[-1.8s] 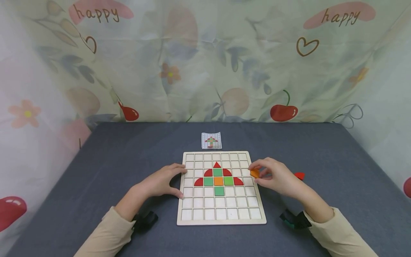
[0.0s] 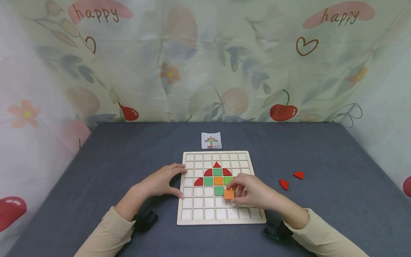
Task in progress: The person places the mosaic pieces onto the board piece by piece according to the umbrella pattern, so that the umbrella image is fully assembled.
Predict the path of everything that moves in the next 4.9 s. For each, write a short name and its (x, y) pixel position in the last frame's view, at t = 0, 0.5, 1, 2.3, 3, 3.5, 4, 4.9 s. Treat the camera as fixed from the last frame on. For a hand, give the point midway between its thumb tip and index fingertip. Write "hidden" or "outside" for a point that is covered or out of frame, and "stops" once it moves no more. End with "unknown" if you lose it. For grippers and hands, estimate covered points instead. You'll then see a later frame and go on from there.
orange square tile: (229, 194) (223, 199) (220, 202) stops
red quarter-circle tile: (284, 184) (284, 184) (284, 184) hidden (283, 182) (281, 179) (274, 175) (256, 179)
right hand: (228, 194) (223, 198) (221, 200) (253, 174) (277, 184) (275, 180) (269, 175) (253, 179)

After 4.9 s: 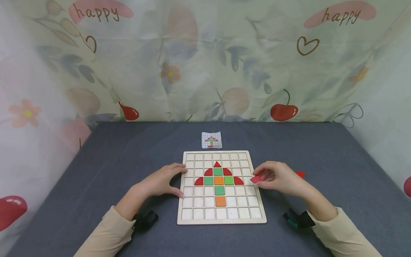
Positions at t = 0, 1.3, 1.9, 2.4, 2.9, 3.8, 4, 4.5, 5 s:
red quarter-circle tile: (256, 179) (232, 199) (227, 207) (223, 212) stops
right hand: (254, 179) (230, 199) (224, 206) (222, 210) (219, 212) (221, 205) (227, 197) (263, 167) (289, 171)

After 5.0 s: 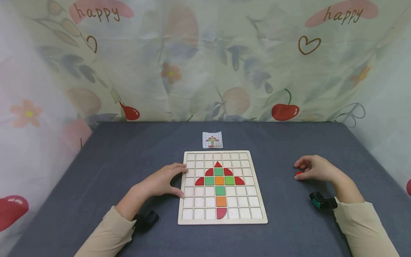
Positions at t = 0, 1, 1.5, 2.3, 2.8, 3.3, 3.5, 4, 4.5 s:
red quarter-circle tile: (299, 173) (284, 168) (269, 168) (252, 176) (243, 185) (233, 192) (229, 195) (218, 204) (212, 212)
right hand: (290, 171) (279, 169) (264, 169) (247, 179) (239, 185) (229, 192) (225, 195) (215, 204) (209, 211)

